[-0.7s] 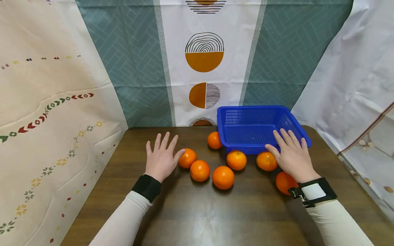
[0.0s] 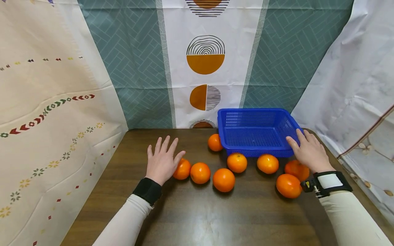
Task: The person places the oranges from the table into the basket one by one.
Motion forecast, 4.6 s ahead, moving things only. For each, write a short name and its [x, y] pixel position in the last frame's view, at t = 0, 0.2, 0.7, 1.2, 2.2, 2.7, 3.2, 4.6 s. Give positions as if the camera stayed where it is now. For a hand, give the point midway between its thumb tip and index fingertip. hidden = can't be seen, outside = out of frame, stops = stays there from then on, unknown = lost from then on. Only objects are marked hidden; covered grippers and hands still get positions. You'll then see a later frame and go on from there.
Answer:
blue plastic basket: [260, 132] [260, 132] [260, 132] [259, 132] [250, 133] [245, 133] [239, 134] [223, 134]
left hand: [179, 146] [179, 146] [178, 145] [178, 142] [184, 141] [187, 141] [190, 143] [182, 145]
right hand: [293, 133] [298, 131] [302, 134] [299, 135] [289, 138] [283, 140] [276, 140] [259, 140]

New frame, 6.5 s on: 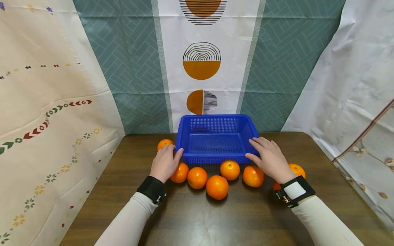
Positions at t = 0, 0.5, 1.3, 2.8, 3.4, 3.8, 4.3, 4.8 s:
left hand: [177, 150] [177, 149] [177, 149] [166, 140] [169, 142] stops
right hand: [247, 149] [243, 156] stops

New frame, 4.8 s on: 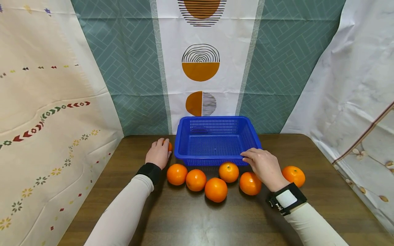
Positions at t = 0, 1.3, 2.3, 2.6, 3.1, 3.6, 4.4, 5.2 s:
orange: [164, 148] [164, 146] [163, 145] [165, 145] [175, 140] [184, 140] [189, 141] [191, 139]
left hand: [168, 145] [166, 144] [165, 143] [167, 144] [177, 140] [186, 140] [192, 140] [194, 138]

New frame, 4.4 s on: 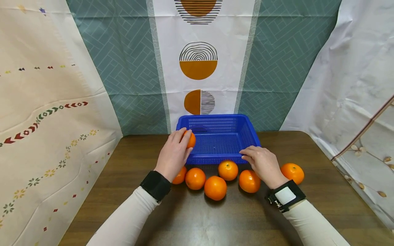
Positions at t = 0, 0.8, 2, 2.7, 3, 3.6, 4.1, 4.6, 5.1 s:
orange: [187, 140] [190, 138] [193, 140] [195, 143] [195, 144] [194, 146] stops
left hand: [190, 139] [193, 137] [197, 138] [199, 140] [198, 142] [198, 145] stops

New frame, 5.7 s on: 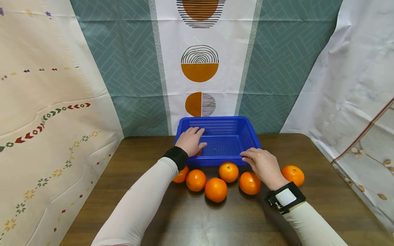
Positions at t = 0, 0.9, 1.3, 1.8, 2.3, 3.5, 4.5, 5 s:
left hand: [203, 137] [199, 140] [197, 144] [196, 150] [193, 158] [186, 177] stops

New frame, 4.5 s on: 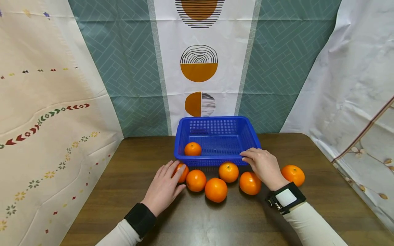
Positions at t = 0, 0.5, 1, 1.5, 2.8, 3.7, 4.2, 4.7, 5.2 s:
orange: [180, 173] [179, 173] [180, 172] [180, 172] [178, 172] [176, 173] [175, 172] [175, 167] [177, 164]
left hand: [184, 176] [184, 175] [184, 174] [183, 173] [181, 174] [179, 176] [178, 176] [178, 171] [181, 168]

